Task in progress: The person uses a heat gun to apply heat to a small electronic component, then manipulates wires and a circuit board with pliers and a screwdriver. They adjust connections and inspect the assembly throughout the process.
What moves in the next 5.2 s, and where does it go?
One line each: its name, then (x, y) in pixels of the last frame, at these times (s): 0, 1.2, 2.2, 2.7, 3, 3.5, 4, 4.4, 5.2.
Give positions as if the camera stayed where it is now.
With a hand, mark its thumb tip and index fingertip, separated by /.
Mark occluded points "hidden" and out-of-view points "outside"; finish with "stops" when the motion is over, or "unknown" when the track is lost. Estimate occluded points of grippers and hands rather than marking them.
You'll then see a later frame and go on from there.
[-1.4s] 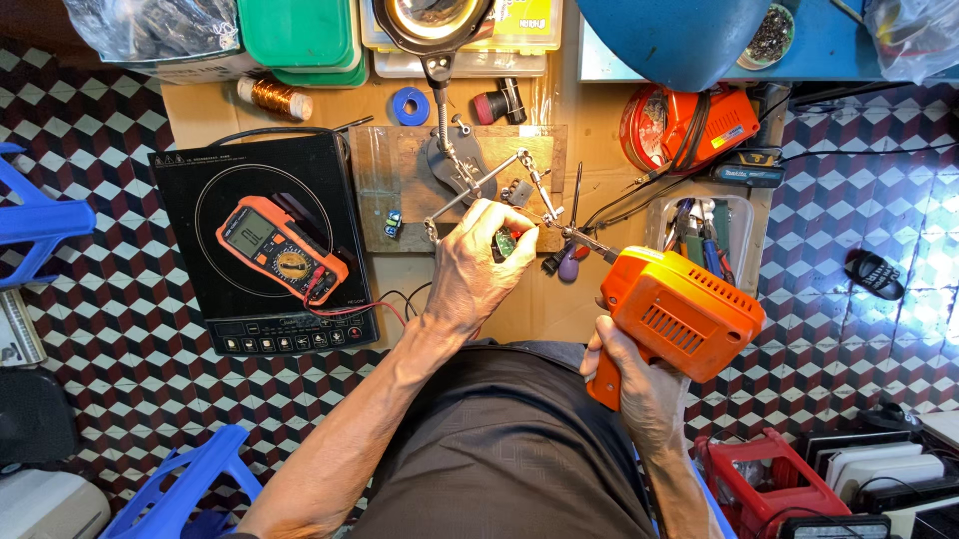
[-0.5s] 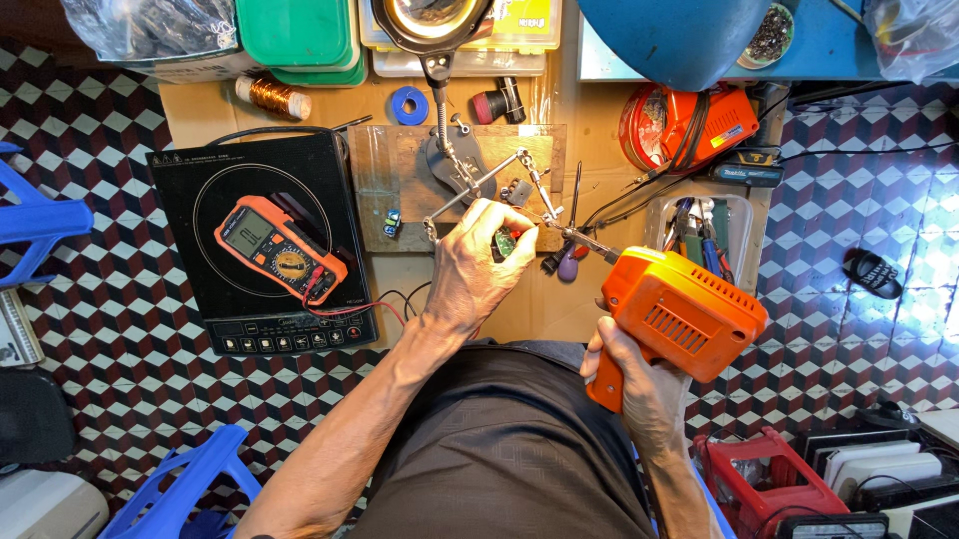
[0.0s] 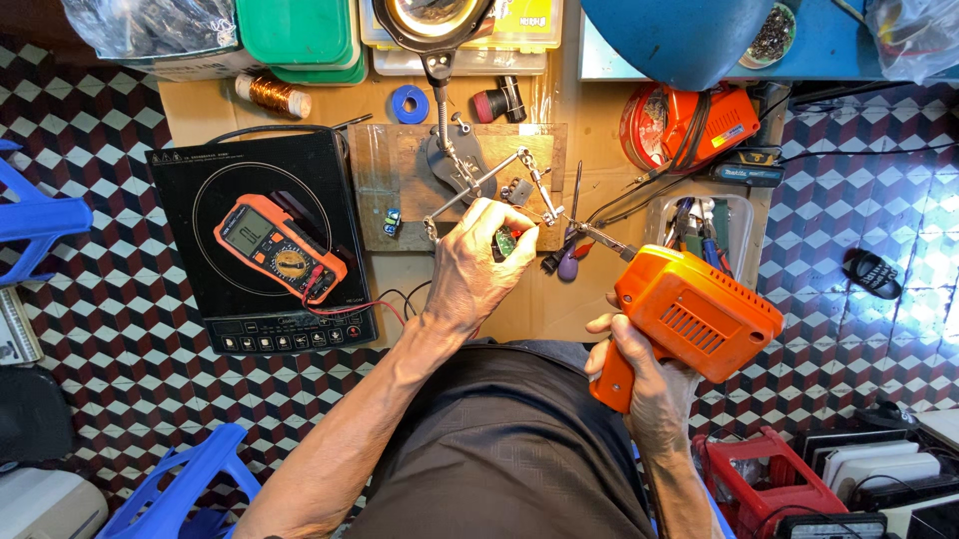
orange soldering gun: (689, 313) (692, 313) (720, 258) (711, 249) (709, 246) (721, 243) stops
small green circuit board with wired potentiometer: (505, 244) (505, 244) (505, 240) (507, 239) (506, 243) (510, 237) (507, 237) (508, 237) (526, 266)
left hand: (531, 234)/(522, 229) (533, 234)/(523, 228) (532, 232)/(524, 224) (534, 231)/(526, 224) (534, 233)/(524, 226) (537, 231)/(527, 225) (534, 230)/(526, 223) (536, 231)/(526, 225) (553, 263)/(543, 257)
right hand: (621, 324)/(619, 296) (623, 323)/(626, 297) (732, 252)/(686, 246) (696, 251)/(666, 255) (701, 272)/(715, 279) (573, 151)/(554, 160) (563, 163)/(550, 170) (557, 183)/(543, 189) (543, 177)/(536, 195)

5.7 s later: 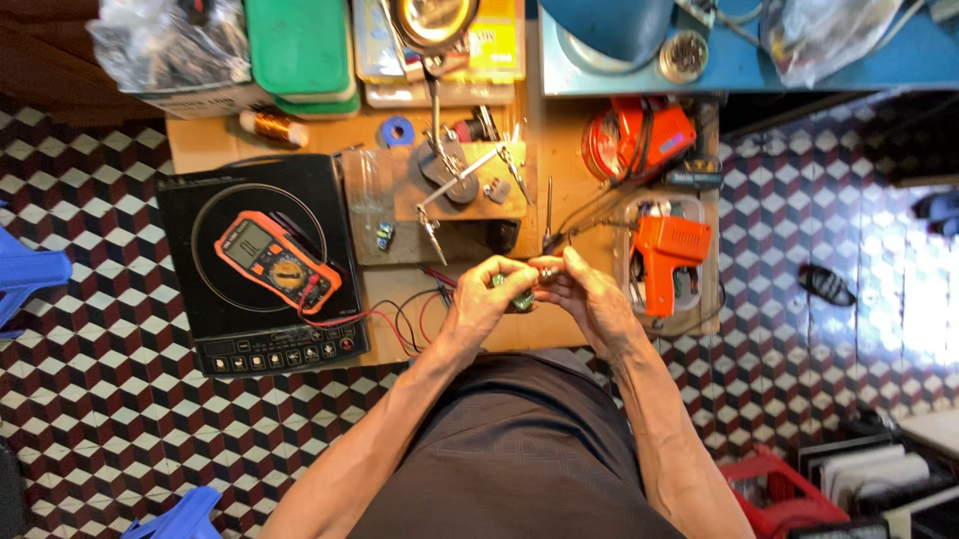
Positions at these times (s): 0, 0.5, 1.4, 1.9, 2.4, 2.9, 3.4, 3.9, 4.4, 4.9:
small green circuit board with wired potentiometer: (517, 293) (537, 312) (526, 352) (501, 373) (487, 347) (530, 285) (511, 293) (498, 291) (506, 289) (449, 337)
helping-hands stand with magnifier: (441, 154) (441, 154) (441, 154) (441, 154) (441, 154) (441, 154) (441, 154) (441, 154) (441, 154) (471, 177)
black plastic housing with dial face: (503, 235) (503, 235) (503, 235) (510, 248) (516, 246) (578, 264) (529, 237) stops
left hand: (530, 270)/(532, 275) (536, 278)/(544, 283) (518, 329)/(531, 314) (486, 340)/(500, 326) (492, 317)/(498, 303) (552, 262)/(551, 244) (521, 263)/(519, 248) (529, 276)/(521, 264) (531, 278)/(520, 262) (469, 320)/(464, 307)
right hand: (573, 251)/(539, 262) (590, 277)/(571, 270) (545, 304)/(535, 299) (518, 273)/(522, 225) (512, 263)/(525, 233) (575, 287)/(595, 250) (563, 262)/(555, 263) (537, 254)/(515, 253) (546, 243)/(522, 250) (451, 178)/(476, 174)

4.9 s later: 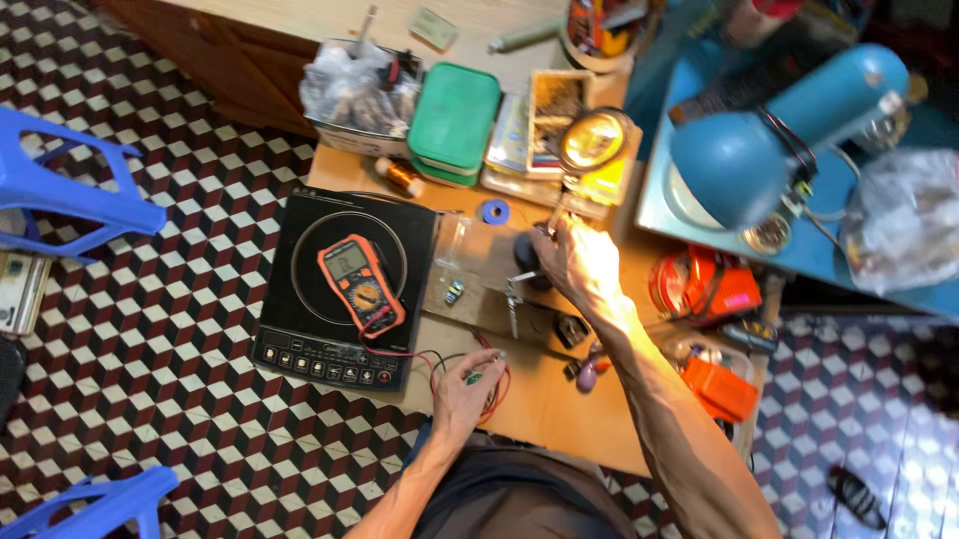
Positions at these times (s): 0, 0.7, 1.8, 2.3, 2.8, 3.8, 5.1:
small green circuit board with wired potentiometer: (474, 376) (435, 340) (497, 337) (541, 334) (616, 341) (631, 342) (607, 341)
helping-hands stand with magnifier: (545, 240) (454, 83) (464, 103) stops
black plastic housing with dial face: (571, 329) (571, 329) (577, 317) (601, 327) (672, 332) (660, 320) (632, 318)
left hand: (498, 366)/(496, 353) (463, 317)/(461, 312) (505, 300)/(511, 297) (559, 300)/(566, 294) (654, 348)/(652, 320) (666, 339)/(656, 319) (639, 344)/(625, 302)
right hand: (532, 234)/(554, 238) (446, 60)/(461, 63) (576, 336)/(597, 309) (592, 340)/(615, 333) (655, 349)/(686, 315) (685, 327)/(672, 313) (654, 323)/(633, 308)

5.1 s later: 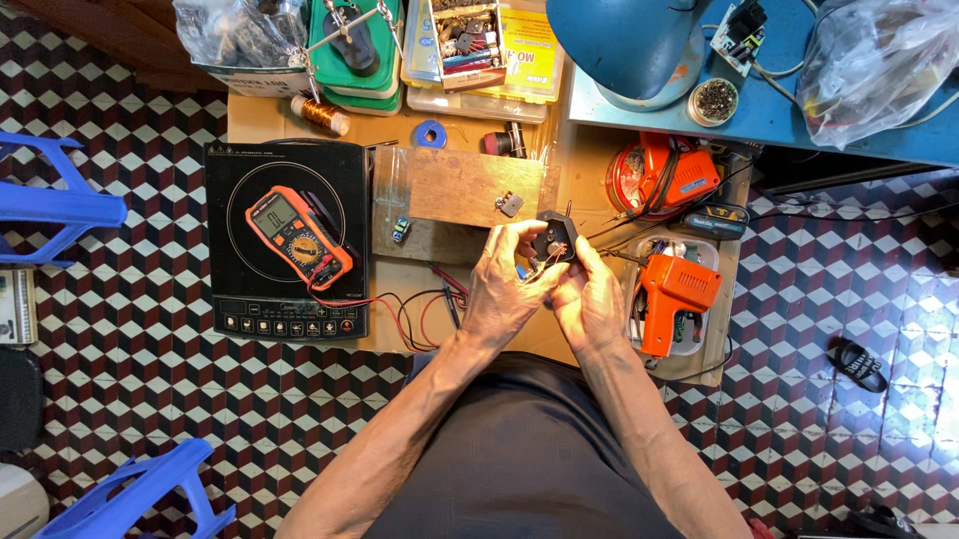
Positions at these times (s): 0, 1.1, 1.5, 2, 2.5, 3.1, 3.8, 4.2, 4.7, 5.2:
small green circuit board with wired potentiometer: (526, 268) (518, 301) (509, 306) (498, 310) (437, 313) (414, 295) (428, 283) (442, 275) hidden hidden
black plastic housing with dial face: (554, 240) (549, 246) (539, 251) (526, 260) (453, 260) (426, 241) (444, 227) (457, 217) (478, 212) (498, 227)
left hand: (560, 265)/(539, 224) (528, 264)/(541, 260) (525, 268)/(536, 271) (517, 278)/(525, 275) (445, 279)/(451, 280) (420, 261)/(425, 261) (437, 248)/(445, 244) (450, 236)/(459, 231) (479, 234)/(487, 229) (501, 246)/(507, 239)
right hand: (585, 241)/(564, 230) (549, 275)/(569, 243) (537, 282)/(546, 263) (528, 288)/(536, 270) (508, 216)/(531, 179) (496, 206)/(510, 181) (494, 201)/(496, 192) (499, 194)/(502, 189) (474, 230)/(476, 218) (501, 251)/(504, 240)

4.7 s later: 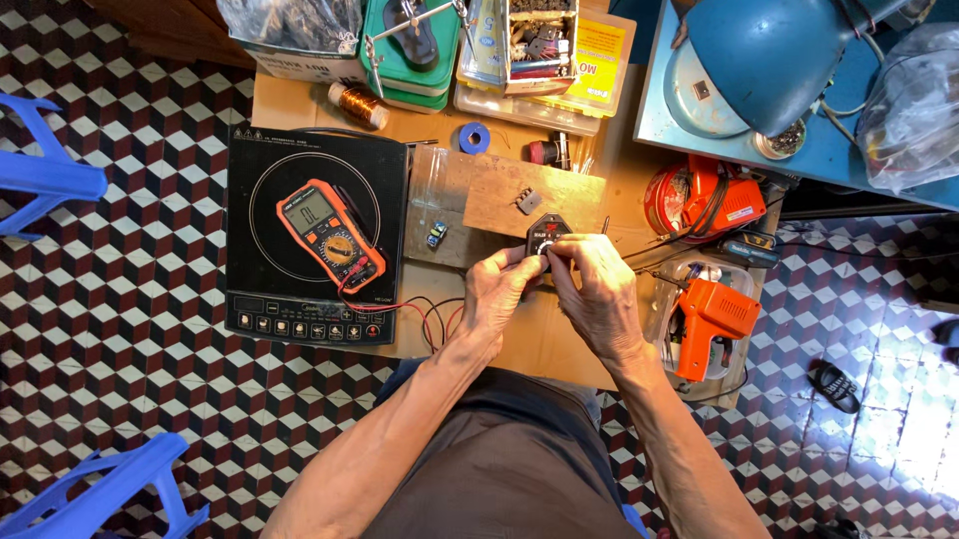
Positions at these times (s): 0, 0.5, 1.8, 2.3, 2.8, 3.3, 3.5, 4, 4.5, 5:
black plastic housing with dial face: (547, 238) (566, 255) (627, 267) (627, 266) (630, 265) stops
left hand: (540, 259)/(542, 253) (562, 272)/(563, 264) (627, 288)/(616, 268) (620, 286)/(616, 274) (623, 283)/(622, 277) (621, 283)/(623, 278) (619, 282)/(619, 280) (614, 291)/(613, 277) (630, 294)/(620, 273) (646, 298)/(625, 275)
right hand: (551, 259)/(559, 248) (574, 281)/(583, 272) (638, 296)/(643, 286) (636, 296)/(643, 282) (639, 296)/(645, 278) (641, 304)/(646, 293) (639, 306)/(644, 295) (638, 309)/(644, 292) (641, 296)/(651, 286) (651, 278)/(647, 282)

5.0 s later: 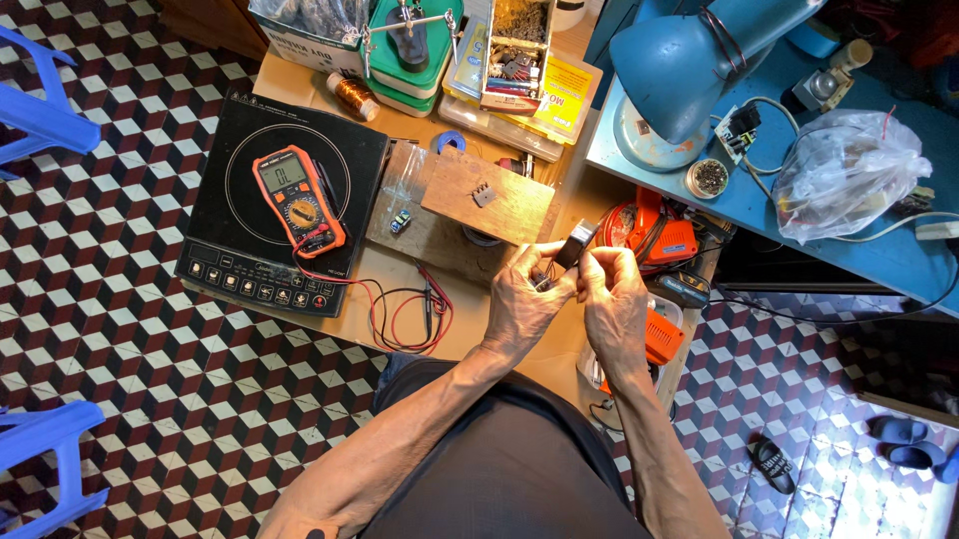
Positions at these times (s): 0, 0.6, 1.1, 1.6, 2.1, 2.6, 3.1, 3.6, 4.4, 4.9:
small green circuit board with wired potentiometer: (542, 280) (553, 284) (543, 279) (533, 279) (553, 256) (555, 222) (566, 226) (568, 228) (562, 237) hidden
black plastic housing with dial face: (574, 247) (605, 253) (594, 250) (568, 246) (597, 240) (597, 221) (602, 222) (599, 231) stops
left hand: (578, 271)/(564, 249) (592, 283)/(581, 238) (588, 277)/(576, 245) (567, 273)/(555, 249) (592, 258)/(581, 209) (597, 233)/(589, 187) (594, 225)/(583, 179) (602, 232)/(593, 187) (595, 234)/(585, 210) (589, 239)/(583, 227)
right hand: (586, 256)/(584, 263) (610, 264)/(597, 253) (602, 257)/(583, 255) (579, 260)/(570, 266) (601, 257)/(585, 241) (602, 244)/(591, 230) (600, 249)/(584, 238) (597, 256)/(583, 243) (600, 252)/(590, 247) (601, 246)/(587, 242)

